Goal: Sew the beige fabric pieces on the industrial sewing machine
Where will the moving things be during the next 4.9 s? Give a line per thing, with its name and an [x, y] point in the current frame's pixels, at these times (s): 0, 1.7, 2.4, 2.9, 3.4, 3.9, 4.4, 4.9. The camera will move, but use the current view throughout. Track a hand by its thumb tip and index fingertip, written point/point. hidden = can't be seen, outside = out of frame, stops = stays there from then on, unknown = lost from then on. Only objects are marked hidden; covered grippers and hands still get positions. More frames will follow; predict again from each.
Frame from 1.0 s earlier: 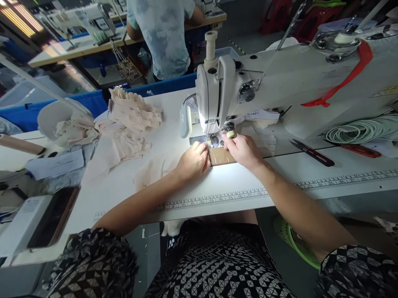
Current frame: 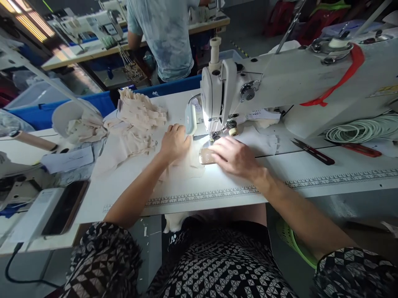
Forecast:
sheer beige fabric piece: hidden hidden hidden hidden hidden hidden [134, 160] [153, 167]
right hand: [213, 153]/[209, 151] [240, 210]/[232, 210] [256, 136]/[253, 138] [257, 140]/[254, 142] [257, 138]/[255, 139] [261, 137]/[256, 135] [257, 139]/[252, 139] [225, 163]/[217, 154]

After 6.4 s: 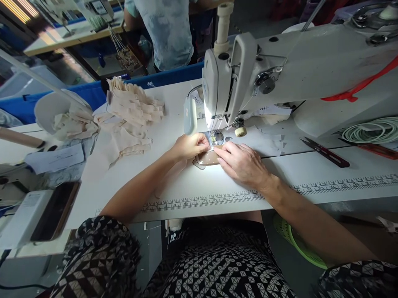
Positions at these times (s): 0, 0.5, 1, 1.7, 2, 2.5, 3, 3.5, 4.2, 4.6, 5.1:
sheer beige fabric piece: [188, 164] [178, 173] [188, 166] [188, 162] [186, 159] [184, 153] [185, 168] [182, 181] [136, 179] stops
sheer beige fabric piece: hidden hidden hidden hidden hidden hidden hidden hidden [114, 153] [139, 162] [176, 176]
left hand: [207, 148]/[204, 150] [205, 142]/[207, 146] [207, 159]/[210, 153] [212, 154]/[214, 152] [213, 153]/[214, 154] [214, 149]/[214, 151] [192, 139]/[187, 147] [183, 153]/[182, 160] [139, 140]/[142, 143] unknown
right hand: [220, 157]/[215, 153] [216, 157]/[214, 153] [218, 154]/[215, 152] [228, 141]/[225, 146] [228, 129]/[230, 142] [229, 131]/[230, 142] [216, 149]/[213, 148] [211, 153]/[208, 150] [224, 150]/[223, 155] [226, 161]/[215, 160] [220, 163]/[208, 157]

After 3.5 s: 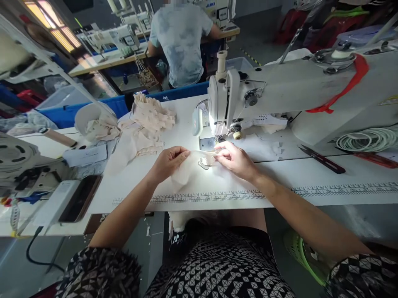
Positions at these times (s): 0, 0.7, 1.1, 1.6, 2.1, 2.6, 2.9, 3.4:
sheer beige fabric piece: [190, 167] [157, 163] stops
sheer beige fabric piece: hidden [132, 152] [152, 160] [184, 173] [186, 173] [186, 172] [182, 173] [181, 168]
left hand: [191, 152]/[189, 159] [153, 143]/[156, 146] unknown
right hand: [215, 154]/[213, 152] [227, 153]/[226, 158] [228, 161]/[218, 161] [223, 164]/[213, 159] [228, 160]/[218, 160] [226, 159]/[218, 156] [224, 159]/[219, 158] [228, 153]/[221, 153]

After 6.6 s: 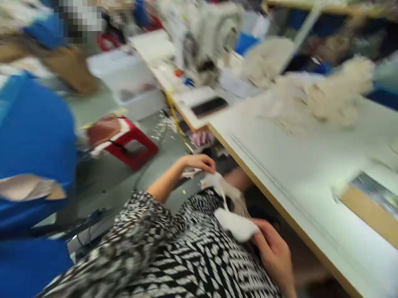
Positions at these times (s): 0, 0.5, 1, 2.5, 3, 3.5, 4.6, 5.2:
sheer beige fabric piece: [236, 225] [247, 218] hidden hidden hidden hidden hidden hidden
sheer beige fabric piece: hidden hidden hidden hidden [262, 110] [301, 149] [317, 184] [312, 183]
left hand: [229, 179]/[218, 180] [224, 186]/[219, 184] unknown
right hand: [230, 219]/[232, 213] [261, 228]/[254, 228] outside/[323, 285] unknown

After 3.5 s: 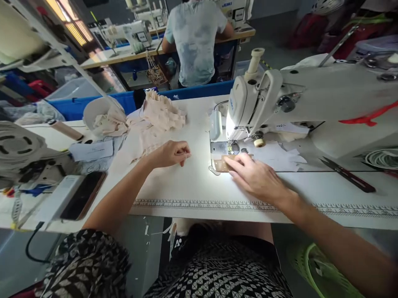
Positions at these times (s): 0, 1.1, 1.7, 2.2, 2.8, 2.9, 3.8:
sheer beige fabric piece: [171, 167] [206, 167] [205, 168] [207, 170] [204, 167] [204, 166] [202, 157]
right hand: [234, 172]/[226, 161] [229, 170]/[228, 166] [237, 166]/[231, 164] [233, 166]/[230, 166] [242, 158]/[235, 156] [243, 158]/[236, 155] [246, 145]/[246, 155]

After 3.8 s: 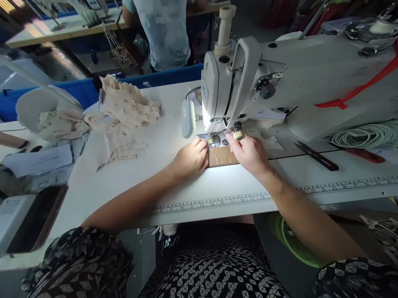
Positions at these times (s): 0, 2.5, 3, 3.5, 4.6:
sheer beige fabric piece: [180, 156] [137, 165] stops
sheer beige fabric piece: hidden [112, 152] [140, 161] [171, 172] [179, 173]
left hand: [208, 154]/[210, 150] [135, 140]/[140, 139] unknown
right hand: [227, 136]/[228, 146] [223, 156]/[230, 164] [225, 163]/[213, 161] [216, 167]/[205, 161] [218, 159]/[209, 156]

